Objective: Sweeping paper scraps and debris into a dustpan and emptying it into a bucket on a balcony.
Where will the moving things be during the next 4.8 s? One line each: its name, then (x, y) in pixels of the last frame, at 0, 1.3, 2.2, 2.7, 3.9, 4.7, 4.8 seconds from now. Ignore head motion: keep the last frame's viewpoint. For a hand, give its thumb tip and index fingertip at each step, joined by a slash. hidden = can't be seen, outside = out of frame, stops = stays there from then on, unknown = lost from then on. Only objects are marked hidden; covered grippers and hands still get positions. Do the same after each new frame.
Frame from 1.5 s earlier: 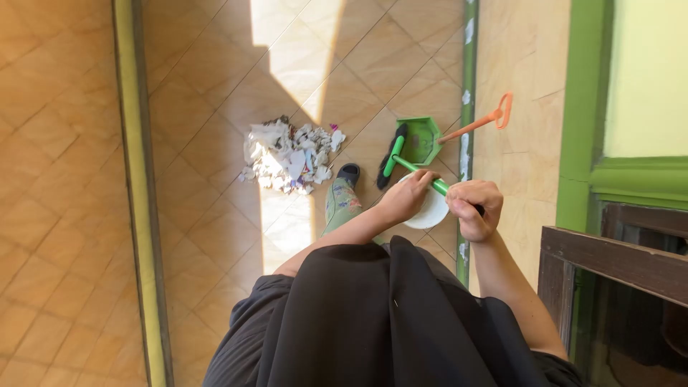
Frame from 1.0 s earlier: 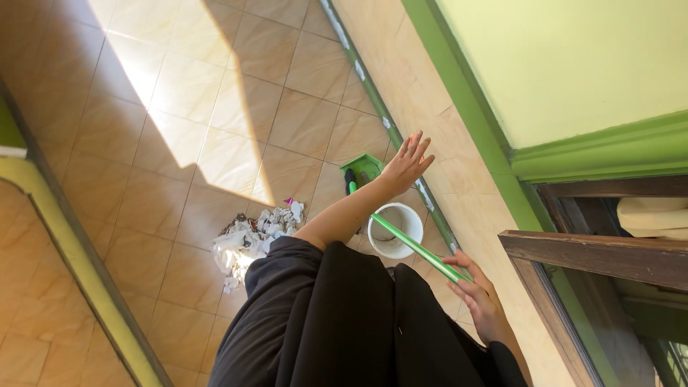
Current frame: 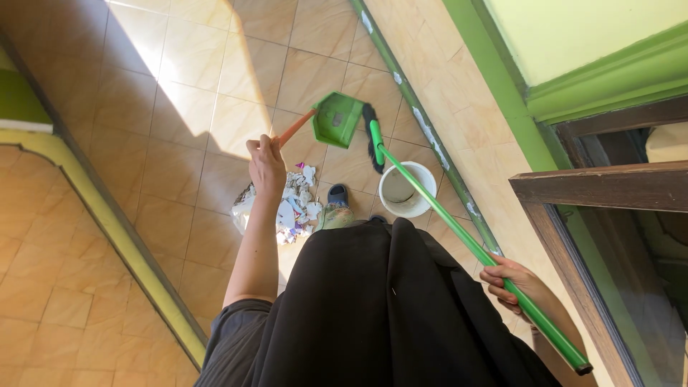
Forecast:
green broom: (430, 200) (338, 305) (284, 315) (298, 309) (334, 322) outside outside
green dustpan with orange handle: (337, 119) (266, 285) (281, 269) (278, 266) (273, 280) stops
pile of paper scraps and debris: (284, 204) (284, 204) (284, 204) (243, 260) (234, 266) (237, 276) (237, 276)
left hand: (278, 139)/(274, 145) outside (235, 363)/(242, 361) (240, 343)/(246, 344) (218, 375)/(224, 374) stops
right hand: (489, 265)/(478, 250) (375, 330)/(384, 339) (318, 343)/(315, 326) (354, 338)/(342, 316) (388, 369)/(380, 345) outside outside

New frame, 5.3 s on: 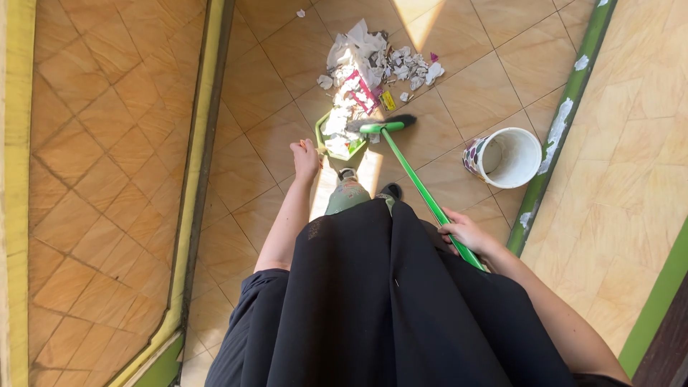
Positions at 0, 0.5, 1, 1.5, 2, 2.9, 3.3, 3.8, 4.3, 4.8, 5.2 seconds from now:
green broom: (417, 183) (389, 172) (383, 199) (394, 209) (408, 184) outside (409, 28) outside outside (410, 76) (414, 107)
green dustpan with orange handle: (340, 134) (325, 139) (316, 143) (310, 141) (296, 125) (293, 83) (281, 74) (288, 72) (284, 63) (272, 56) (268, 55)
left hand: (309, 143)/(306, 152) (303, 147)/(301, 147) (303, 149)/(307, 154) (287, 166)/(293, 163) (262, 158)/(273, 155) (244, 188)/(254, 177) (238, 182)/(247, 169) (256, 202)/(261, 190) (252, 184)/(258, 171) (221, 161)/(232, 148) (213, 152)/(227, 137)
right hand: (443, 234)/(435, 211) (402, 223)/(402, 198) (411, 264)/(410, 241) (405, 255)/(405, 235) (436, 245)/(435, 218) (396, 25)/(395, 22) (451, 67)/(448, 52) outside (426, 38)/(428, 24) (463, 133)/(462, 118) (448, 191)/(452, 173)

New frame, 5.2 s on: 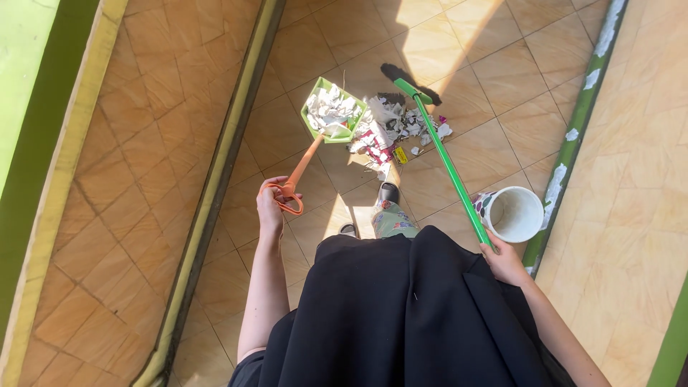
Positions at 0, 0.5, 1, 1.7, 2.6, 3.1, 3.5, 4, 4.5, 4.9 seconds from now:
green broom: (448, 163) (500, 275) (518, 365) outside outside outside outside outside outside (541, 375)
green dustpan with orange handle: (333, 111) (458, 158) (629, 259) outside (646, 290) (613, 271) (615, 261) (614, 243) (662, 240) outside
left hand: (272, 190)/(284, 177) (339, 175)/(354, 168) (477, 196)/(487, 202) (576, 258)/(566, 260) (517, 307)/(513, 292) (507, 287)/(500, 268) (484, 284)/(489, 267) (463, 277)/(473, 264) (479, 269)/(489, 255) (484, 258)/(493, 246)
right hand: (480, 242)/(483, 225) (529, 364)/(524, 353) outside outside outside outside outside outside outside outside

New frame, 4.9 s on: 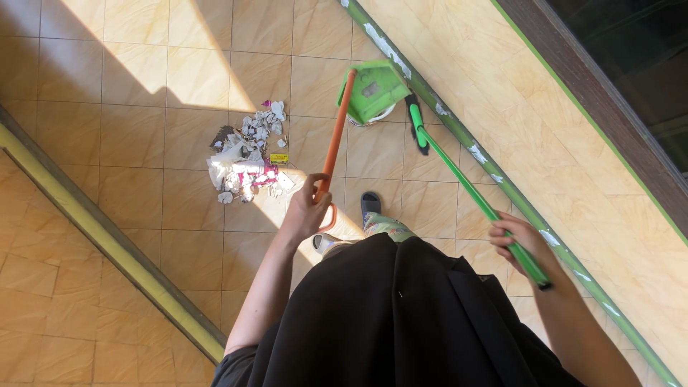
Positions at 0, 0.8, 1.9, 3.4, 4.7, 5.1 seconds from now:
green broom: (470, 190) (438, 210) (512, 221) (512, 151) (329, 239) (294, 229)
green dustpan with orange handle: (372, 91) (337, 162) (437, 120) (402, 123) stops
left hand: (328, 193)/(325, 176) (319, 225)/(311, 214) (434, 135)/(435, 102) (512, 176)/(513, 166) (371, 227)/(363, 221) (339, 215)/(331, 215)
right hand: (494, 221)/(488, 211) (470, 233)/(459, 220) (536, 261)/(535, 251) (552, 139)/(555, 150) (381, 222)/(385, 237) (345, 240)/(356, 255)

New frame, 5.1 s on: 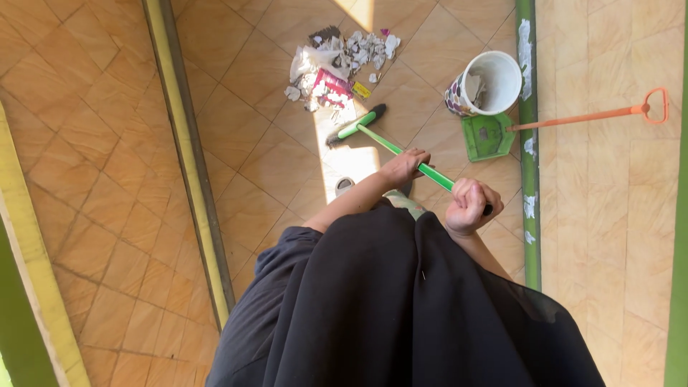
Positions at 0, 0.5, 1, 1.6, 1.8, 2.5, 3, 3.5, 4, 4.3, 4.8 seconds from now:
green broom: (400, 153) (432, 160) (426, 138) (521, 92) (504, 81) (516, 57) (521, 42) outside outside outside outside
left hand: (432, 170)/(423, 165) (468, 181)/(464, 169) (455, 158)/(450, 153) (528, 110)/(523, 108) (513, 98)/(503, 101) (535, 92)/(515, 92) (538, 72)/(523, 71) (561, 3)/(545, 7) outside outside outside
right hand: (477, 188)/(472, 208) (556, 205)/(543, 236) (512, 161)/(507, 174) (635, 84)/(626, 101) (612, 80)/(606, 84) (640, 57)/(632, 78) (645, 24)/(635, 49) outside outside outside outside

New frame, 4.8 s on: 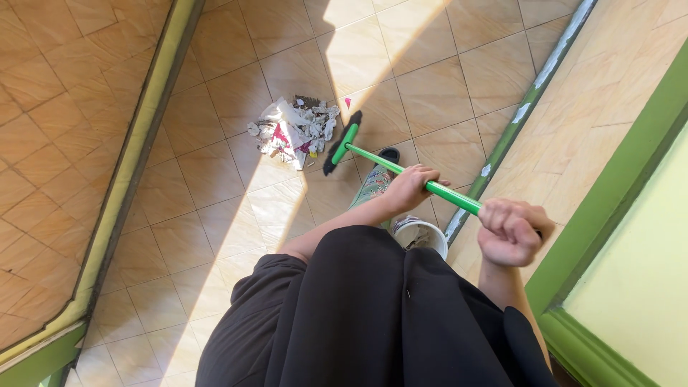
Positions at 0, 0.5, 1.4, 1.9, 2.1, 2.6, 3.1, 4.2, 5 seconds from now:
green broom: (406, 174) (416, 118) (481, 7) outside outside outside outside outside outside
left hand: (446, 188)/(429, 185) (455, 135)/(442, 135) (508, 24)/(493, 31) outside outside outside outside outside outside
right hand: (518, 220)/(519, 237) (505, 127)/(510, 141) outside outside outside outside outside outside outside

